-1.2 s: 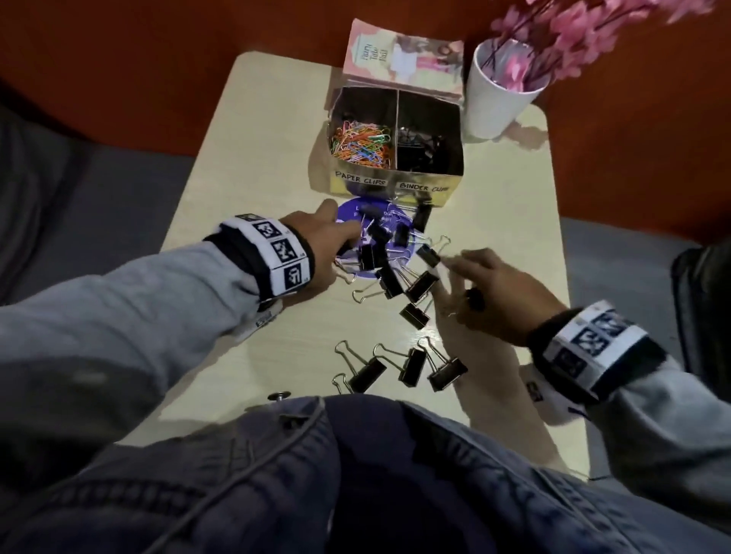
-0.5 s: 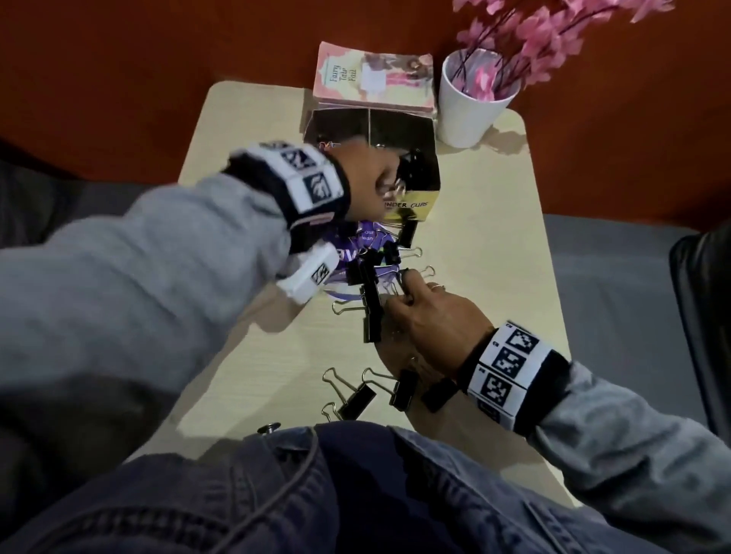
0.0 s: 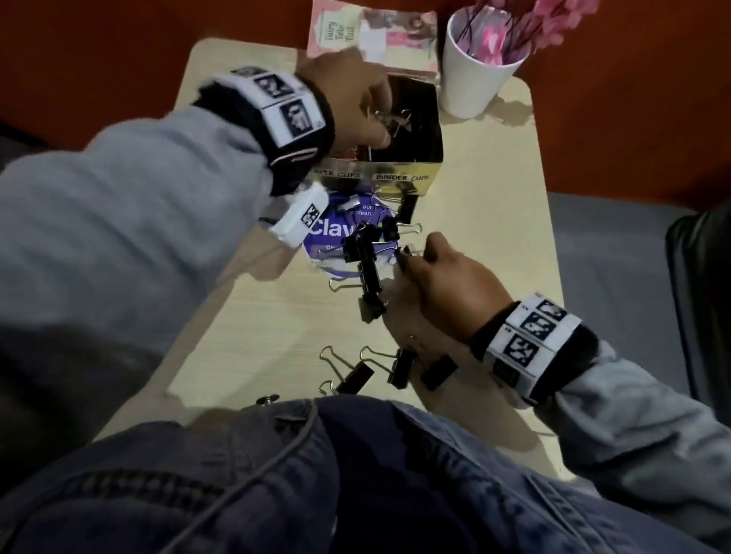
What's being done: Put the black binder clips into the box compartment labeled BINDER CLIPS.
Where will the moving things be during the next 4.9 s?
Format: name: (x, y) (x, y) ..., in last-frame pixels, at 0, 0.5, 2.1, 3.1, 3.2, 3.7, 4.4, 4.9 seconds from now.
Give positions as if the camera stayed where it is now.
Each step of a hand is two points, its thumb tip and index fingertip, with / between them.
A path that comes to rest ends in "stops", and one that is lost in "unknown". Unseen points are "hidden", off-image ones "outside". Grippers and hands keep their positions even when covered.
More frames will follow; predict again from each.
black binder clip: (355, 378) (355, 378) (355, 378) (359, 383) (371, 375) (375, 352) (373, 352) (316, 262)
black binder clip: (402, 368) (402, 368) (402, 368) (404, 361) (407, 357) (399, 289) (392, 104) hidden
black binder clip: (328, 392) (328, 392) (328, 392) (328, 392) (328, 392) (346, 411) hidden hidden
black binder clip: (407, 207) (407, 207) (428, 182) hidden hidden hidden hidden hidden
black binder clip: (403, 260) (383, 100) hidden hidden hidden hidden hidden hidden
black binder clip: (372, 305) (378, 282) hidden hidden hidden hidden hidden hidden
black binder clip: (389, 228) (389, 228) (389, 228) (389, 228) (389, 228) (389, 228) (389, 228) (383, 246)
black binder clip: (368, 233) (368, 233) (368, 233) (368, 233) (368, 233) (368, 233) (368, 233) (378, 213)
black binder clip: (354, 248) (376, 231) hidden hidden hidden hidden hidden hidden
black binder clip: (348, 206) (348, 206) (375, 217) hidden hidden hidden hidden hidden
left hand: (390, 141)/(381, 114) (385, 294)/(397, 243) (366, 291)/(375, 267) (413, 128)/(422, 103) (412, 121)/(420, 91) (313, 407)/(365, 396) (363, 362)/(390, 337) (314, 283)/(323, 255)
right hand: (427, 297)/(415, 276) (389, 121)/(380, 104) (425, 204)/(413, 171) (390, 375)/(391, 373) (390, 372)/(396, 371) (393, 286)/(396, 267) (396, 117)/(397, 95) (384, 246)/(359, 217)

